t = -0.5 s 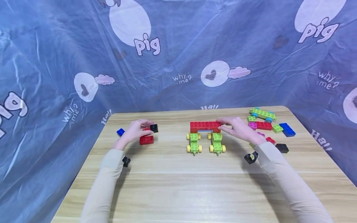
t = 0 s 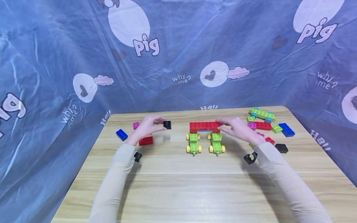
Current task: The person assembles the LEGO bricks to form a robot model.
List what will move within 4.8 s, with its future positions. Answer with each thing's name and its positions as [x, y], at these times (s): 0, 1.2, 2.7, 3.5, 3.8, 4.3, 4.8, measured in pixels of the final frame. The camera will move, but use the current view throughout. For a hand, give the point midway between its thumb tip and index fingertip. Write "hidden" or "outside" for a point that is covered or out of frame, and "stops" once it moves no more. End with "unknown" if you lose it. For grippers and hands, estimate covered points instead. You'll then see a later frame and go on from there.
black square brick: [167, 125] [186, 121] [189, 123] stops
left hand: [169, 125] [189, 122] [192, 124] stops

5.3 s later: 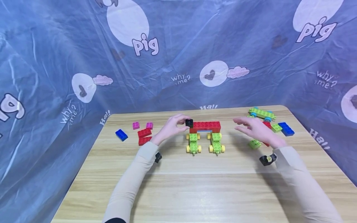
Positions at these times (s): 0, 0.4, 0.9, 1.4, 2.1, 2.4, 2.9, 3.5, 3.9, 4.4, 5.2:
black square brick: [281, 147] [281, 147] [281, 147] [280, 147] [282, 143] [276, 136] [264, 129] [244, 123] [235, 122] [226, 122] [221, 122]
right hand: [239, 125] [263, 128] [281, 138] [287, 148] [289, 145] [284, 139] [272, 131] [252, 123] [241, 121] [232, 122] [227, 122]

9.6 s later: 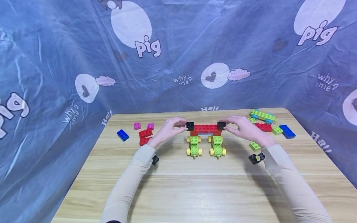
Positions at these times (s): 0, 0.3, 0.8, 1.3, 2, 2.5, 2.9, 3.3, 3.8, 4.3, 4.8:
lime green square brick: [255, 146] [255, 146] [255, 146] [255, 146] [254, 146] [253, 147] [253, 148] [252, 148] [249, 145] [246, 134] [239, 124]
right hand: [227, 125] [227, 125] [233, 125] [250, 136] [257, 148] [257, 149] [258, 149] [258, 150] [256, 147] [253, 135] [246, 124]

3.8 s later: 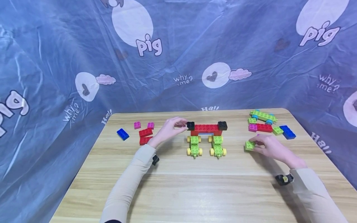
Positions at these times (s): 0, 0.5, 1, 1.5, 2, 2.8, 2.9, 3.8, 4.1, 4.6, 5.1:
lime green square brick: [250, 146] [247, 134] [240, 124] [227, 121] [216, 122] [207, 125] [206, 125] [203, 125] stops
right hand: [256, 147] [254, 136] [247, 125] [233, 121] [221, 123] [211, 125] [210, 125] [208, 126] stops

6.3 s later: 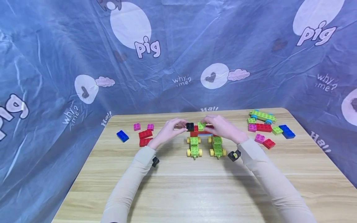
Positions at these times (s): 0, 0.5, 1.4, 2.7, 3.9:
lime green square brick: [252, 121] [252, 121] hidden [242, 121] [237, 128]
right hand: [205, 127] [206, 128] [240, 109] [244, 121] [241, 129]

